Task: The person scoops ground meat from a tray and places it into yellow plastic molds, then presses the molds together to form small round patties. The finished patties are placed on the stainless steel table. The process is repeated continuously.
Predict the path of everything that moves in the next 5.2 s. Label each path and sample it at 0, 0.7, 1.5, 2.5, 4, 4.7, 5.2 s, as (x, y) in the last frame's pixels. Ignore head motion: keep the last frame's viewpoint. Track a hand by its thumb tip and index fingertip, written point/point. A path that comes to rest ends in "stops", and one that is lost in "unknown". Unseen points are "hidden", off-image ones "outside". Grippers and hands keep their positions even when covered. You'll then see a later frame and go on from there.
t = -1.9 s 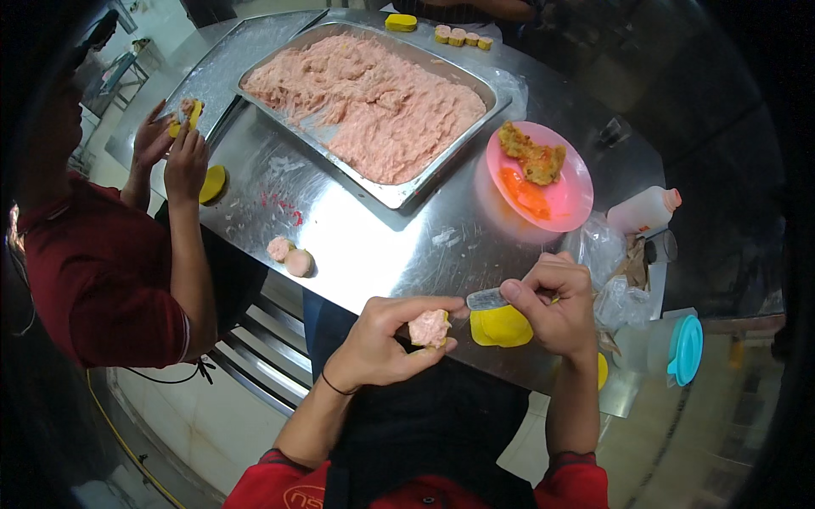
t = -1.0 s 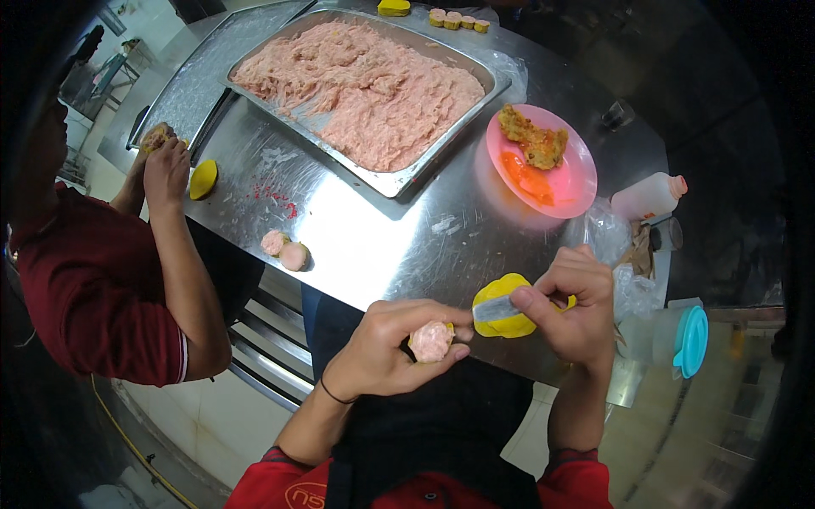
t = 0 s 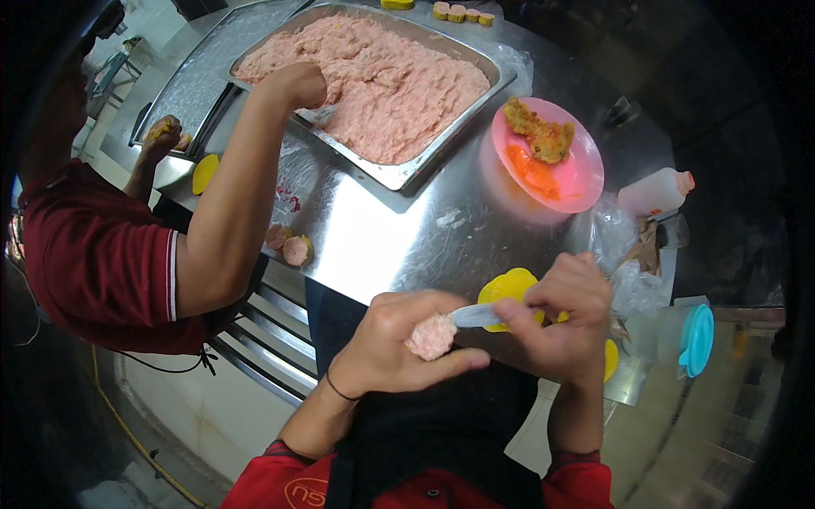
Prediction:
small metal spatula: (484, 316) (484, 331) (515, 327) (442, 342) (326, 215) (344, 219) (331, 215)
yellow wrapper with meat filling: (433, 337) (431, 351) (440, 353) (415, 358) (326, 322) (324, 302) (328, 307)
left hand: (480, 349)/(459, 329) (478, 360)/(464, 334) (471, 349)/(459, 329) (459, 355)/(443, 342) (366, 309)/(346, 312) (358, 291)/(339, 295) (361, 294)/(344, 301)
right hand: (491, 313)/(527, 316) (493, 318)/(534, 325) (512, 314)/(552, 324) (461, 332)/(507, 340) (347, 223)/(345, 216) (369, 227)/(362, 225) (352, 224)/(349, 217)

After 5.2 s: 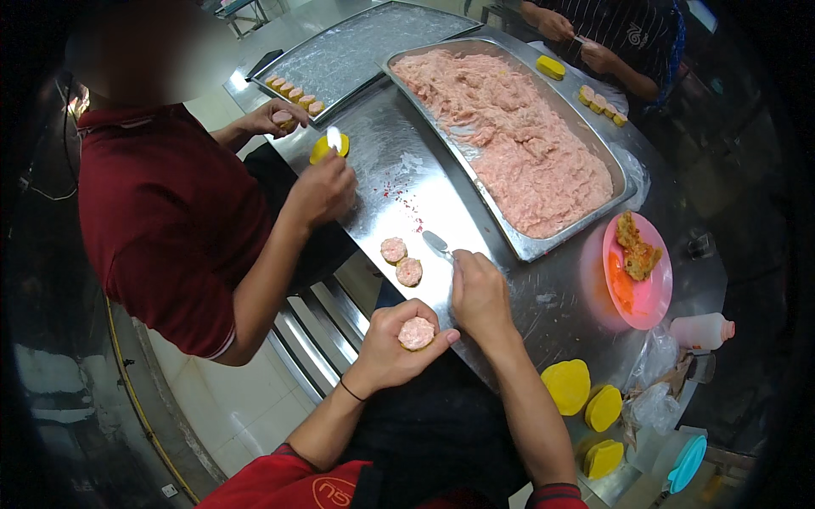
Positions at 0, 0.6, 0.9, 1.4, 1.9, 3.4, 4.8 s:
small metal spatula: (442, 248) (449, 242) (455, 249) (444, 243) (462, 243) stops
right hand: (458, 265)/(457, 257) (466, 257)/(460, 253) (471, 260)/(465, 255) (461, 257)/(458, 251) (480, 262)/(475, 252) stops

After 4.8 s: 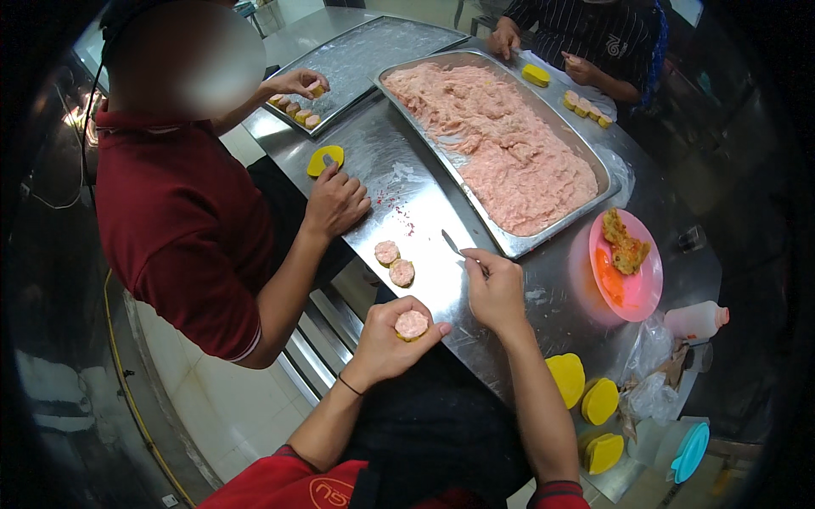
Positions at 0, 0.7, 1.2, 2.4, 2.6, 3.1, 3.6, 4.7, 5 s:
small metal spatula: (455, 247) (438, 315) (448, 324) (498, 348) (504, 355) (593, 410) (590, 409) (574, 158) (589, 169)
yellow wrapper with meat filling: (411, 326) (415, 313) (421, 311) (414, 250) (406, 252) (416, 252) stops
yellow wrapper with meat filling: hidden hidden hidden hidden hidden (563, 378) (563, 372) (507, 292) (507, 292)
left hand: (446, 327)/(426, 329) (451, 313)/(427, 315) (454, 312)/(429, 316) (419, 266)/(409, 240) (412, 264)/(401, 243) (510, 365)/(535, 333) (555, 376)/(557, 372) (504, 302)/(507, 293) (505, 301)/(507, 293)
right hand: (468, 264)/(465, 251) (476, 332)/(460, 316) (485, 347)/(471, 329) (515, 370)/(511, 357) (519, 378)/(515, 365) (584, 428)/(587, 421) (576, 427)/(579, 421) (586, 169)/(583, 164) (602, 177)/(599, 174)

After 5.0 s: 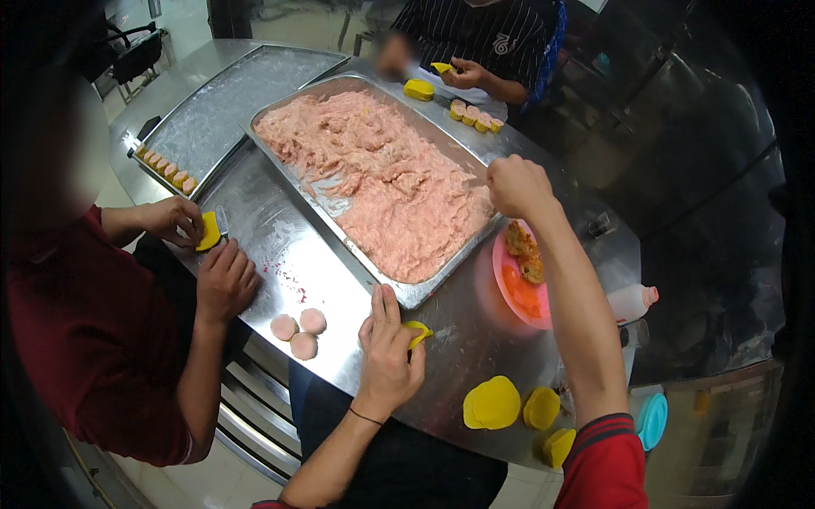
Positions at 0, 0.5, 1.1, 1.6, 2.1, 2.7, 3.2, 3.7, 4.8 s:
small metal spatula: (483, 183) hidden hidden (426, 231) (410, 245) (452, 342) (446, 358) (439, 369) (450, 385)
yellow wrapper with meat filling: (416, 333) (415, 333) (416, 333) (416, 333) (416, 331) (429, 351) (428, 354) (422, 362) (414, 391)
left hand: (417, 342)/(416, 334) (416, 343)/(415, 334) (417, 342)/(415, 333) (417, 341)/(415, 334) (415, 338)/(414, 331) (397, 332)/(424, 322) (385, 337)/(424, 328) (391, 347)/(424, 335) (440, 403)/(422, 392)
right hand: (498, 190)/(495, 186) (486, 224)/(484, 216) (487, 221)/(484, 223) (442, 230)/(430, 229) (422, 245)/(413, 243) (468, 363)/(455, 342) (471, 384)/(456, 358) (465, 394)/(452, 368) (498, 398)/(471, 378)

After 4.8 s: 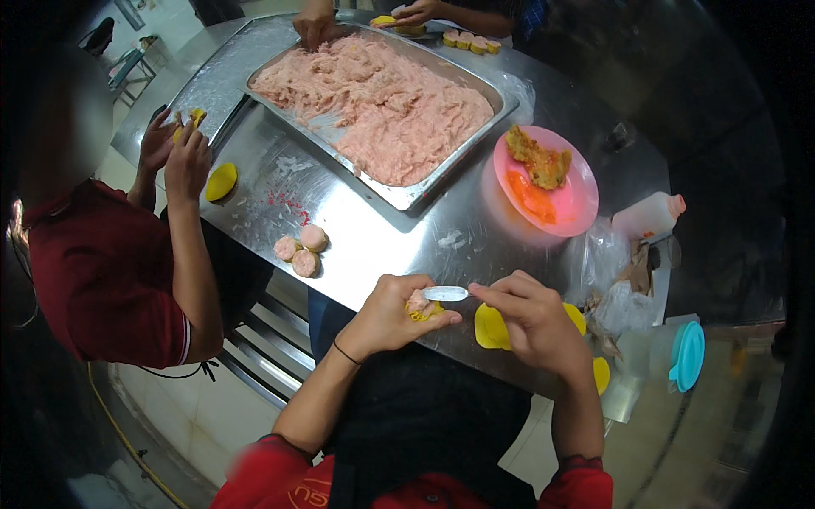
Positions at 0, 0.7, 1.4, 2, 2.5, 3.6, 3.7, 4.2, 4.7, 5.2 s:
small metal spatula: (455, 294) (465, 131) (453, 120) (438, 125) (435, 129) (452, 149) (454, 148) (453, 155) (435, 159) (444, 283)
left hand: (451, 319)/(432, 308) (445, 303)/(430, 294) (446, 302)/(431, 293) (447, 301)/(432, 291) (448, 299)/(433, 292) (454, 297)/(439, 290) (454, 296)/(439, 289) (453, 297)/(438, 290) (453, 295)/(438, 290) (458, 299)/(447, 283)
right hand: (510, 310)/(475, 284) (482, 136)/(485, 133) (473, 126)/(464, 123) (468, 130)/(454, 126) (459, 136)/(451, 134) (479, 145)/(463, 144) (481, 148)/(465, 148) (474, 158)/(471, 157) (462, 156)/(450, 154) (464, 271)/(464, 277)

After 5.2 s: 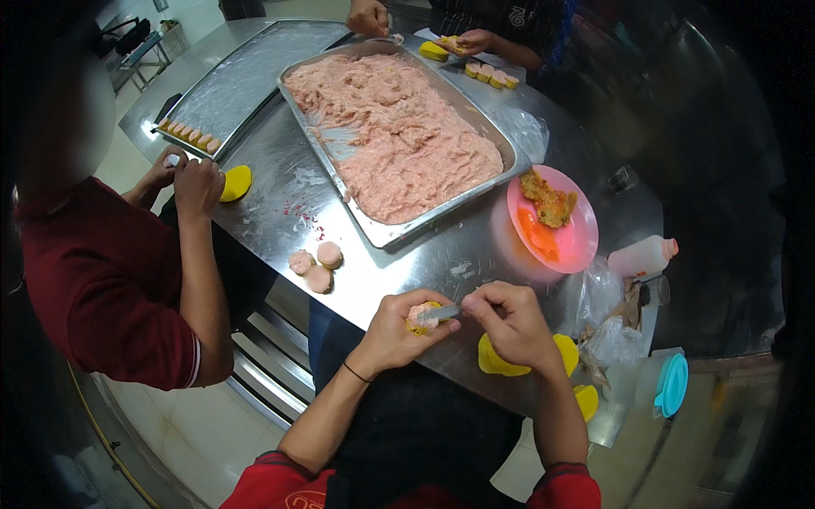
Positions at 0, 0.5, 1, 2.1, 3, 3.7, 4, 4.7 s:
small metal spatula: (447, 312) (486, 313) (487, 332) (510, 295) (459, 154) (450, 184) (454, 185) (470, 191)
yellow wrapper with meat filling: (424, 318) (439, 330) (445, 352) (441, 345) (389, 291) (407, 295) (401, 295) (410, 307)
left hand: (458, 328)/(448, 311) (470, 348)/(461, 334) (486, 365)/(473, 353) (467, 351)/(461, 332) (413, 281)/(365, 236) (430, 295)/(397, 234) (426, 293)/(413, 257) (438, 310)/(423, 299)
right hand: (468, 302)/(466, 307) (497, 307)/(512, 316) (498, 330)/(517, 333) (525, 298)/(526, 304) (473, 157)/(475, 157) (467, 187)/(463, 186) (471, 183)/(471, 188) (486, 194)/(491, 196)

